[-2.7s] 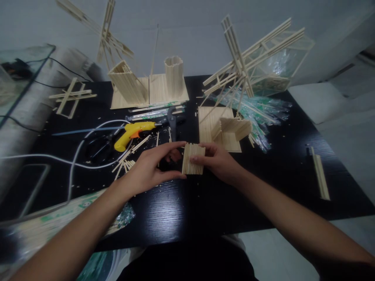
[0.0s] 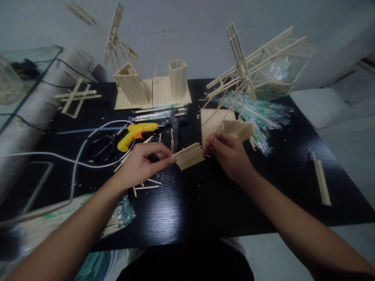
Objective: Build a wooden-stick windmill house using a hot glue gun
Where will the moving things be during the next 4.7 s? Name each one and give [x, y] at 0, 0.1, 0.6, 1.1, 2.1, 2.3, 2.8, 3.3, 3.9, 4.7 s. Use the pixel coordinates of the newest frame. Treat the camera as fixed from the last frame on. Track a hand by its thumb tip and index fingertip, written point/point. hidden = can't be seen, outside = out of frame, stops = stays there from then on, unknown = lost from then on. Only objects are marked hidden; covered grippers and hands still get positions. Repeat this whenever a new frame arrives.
flat panel of glued wooden sticks: [189, 156] [187, 154] [179, 138] [190, 151] [198, 150] [198, 151] [199, 151] [198, 152] [197, 153] [194, 158]
yellow hot glue gun: [136, 132] [136, 132] [136, 132] [136, 132] [137, 121] [140, 127] [150, 144] [153, 145] [153, 144] [149, 137]
left hand: [176, 160]/[174, 162] [175, 158]/[172, 159] [168, 147]/[163, 147] [178, 157]/[176, 159] [141, 130]/[136, 134] [146, 141]/[144, 147] [151, 152]/[152, 164] [156, 154]/[149, 169] [157, 153]/[148, 169] [153, 144]/[140, 163]
right hand: [209, 138]/[211, 143] [211, 137]/[213, 145] [201, 145]/[210, 163] [192, 156]/[191, 151] [195, 152]/[201, 138] [195, 151]/[200, 138] [196, 150]/[199, 139] [196, 151]/[198, 140] [195, 152]/[196, 141] [192, 158]/[193, 145]

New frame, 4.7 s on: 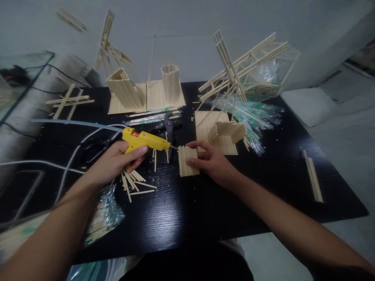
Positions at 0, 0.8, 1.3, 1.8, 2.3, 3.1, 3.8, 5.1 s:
yellow hot glue gun: [141, 141] [135, 137] [131, 135] stops
short wooden stick: [155, 162] [155, 162] [155, 162] [161, 160] [169, 162] [173, 163] [174, 163] hidden
right hand: [186, 161]/[187, 147] [187, 158]/[189, 146] [188, 158]/[190, 147] [187, 158]/[191, 148] [183, 163]/[189, 152] [182, 165]/[187, 152] [182, 165]/[187, 153] [182, 162]/[184, 161]

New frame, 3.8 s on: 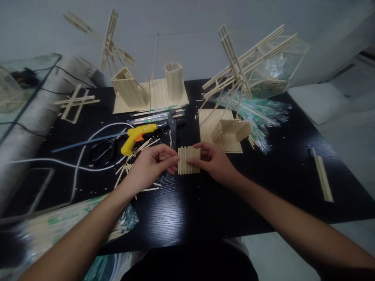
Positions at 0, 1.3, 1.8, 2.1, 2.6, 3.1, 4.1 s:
flat panel of glued wooden sticks: [189, 160] [191, 157] [190, 158] [191, 158] [192, 157] [195, 151] [196, 151]
left hand: [183, 158]/[178, 159] [178, 160]/[179, 159] [178, 161]/[180, 161] [178, 161]/[180, 161] [175, 158]/[172, 159] [159, 142]/[155, 155] [127, 125]/[122, 135]
right hand: [186, 163]/[191, 151] [187, 160]/[189, 159] [187, 160]/[189, 159] [187, 160]/[189, 159] [189, 158]/[192, 158] [193, 154]/[196, 148] [193, 153]/[197, 147]

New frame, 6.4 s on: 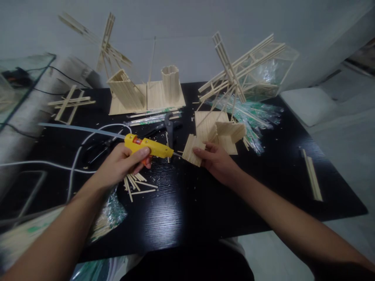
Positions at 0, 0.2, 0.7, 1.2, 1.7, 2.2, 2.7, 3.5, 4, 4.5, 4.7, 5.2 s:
flat panel of glued wooden sticks: [194, 151] [194, 151] [192, 153] [189, 157] [188, 162] [187, 167] [188, 164] [189, 159] [185, 163] stops
yellow hot glue gun: [145, 148] [144, 148] [144, 147] [143, 145] [142, 143] [129, 133] [131, 134] stops
short wooden stick: [148, 185] [148, 185] [148, 185] [148, 185] [148, 185] [148, 185] [148, 185] [153, 182] [167, 165] [170, 166] stops
left hand: [148, 149]/[148, 165] [147, 149]/[146, 166] [148, 148]/[145, 165] [148, 147]/[144, 165] [148, 144]/[144, 162] [138, 139]/[135, 147] [134, 137]/[127, 145] [153, 178]/[153, 182] [171, 161]/[167, 164] [174, 162]/[171, 164] stops
right hand: [193, 149]/[191, 144] [192, 149]/[190, 145] [190, 153]/[189, 149] [189, 157]/[187, 152] [186, 163]/[186, 157] [185, 167]/[185, 161] [186, 163]/[187, 157] [187, 158]/[189, 153] [181, 167]/[186, 160] stops

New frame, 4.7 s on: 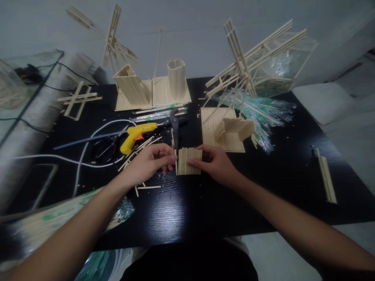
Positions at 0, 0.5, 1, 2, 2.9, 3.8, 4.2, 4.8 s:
left hand: [180, 159]/[177, 161] [182, 159]/[177, 161] [181, 158]/[178, 161] [178, 155]/[178, 154] [178, 157]/[178, 155] [177, 156]/[177, 141] [183, 179]/[185, 142] [186, 183]/[186, 152]

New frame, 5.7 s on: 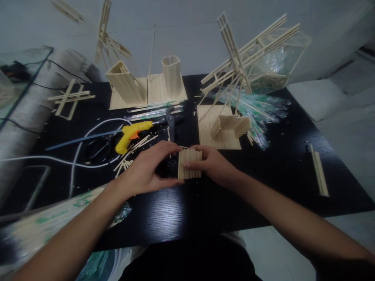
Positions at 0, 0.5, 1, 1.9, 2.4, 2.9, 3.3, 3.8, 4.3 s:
flat panel of glued wooden sticks: [190, 164] [189, 165] [188, 160] [188, 155] [189, 154] [193, 148] [194, 148] stops
yellow hot glue gun: [132, 130] [132, 130] [132, 130] [132, 130] [132, 130] [134, 130] [132, 124] [135, 128] [142, 141]
left hand: [183, 182]/[182, 151] [182, 183]/[182, 152] [180, 178]/[178, 147] [174, 158]/[178, 156] [167, 151]/[170, 150] [131, 128]/[122, 139] [136, 129]/[128, 140] [140, 132]/[143, 149] [145, 148]/[147, 162]
right hand: [182, 167]/[185, 156] [188, 148]/[185, 155] [187, 161]/[187, 154] [183, 158]/[188, 157] [184, 156]/[190, 154] [190, 150]/[196, 144] [192, 146]/[195, 142] [193, 144]/[194, 142] [195, 144]/[194, 140]

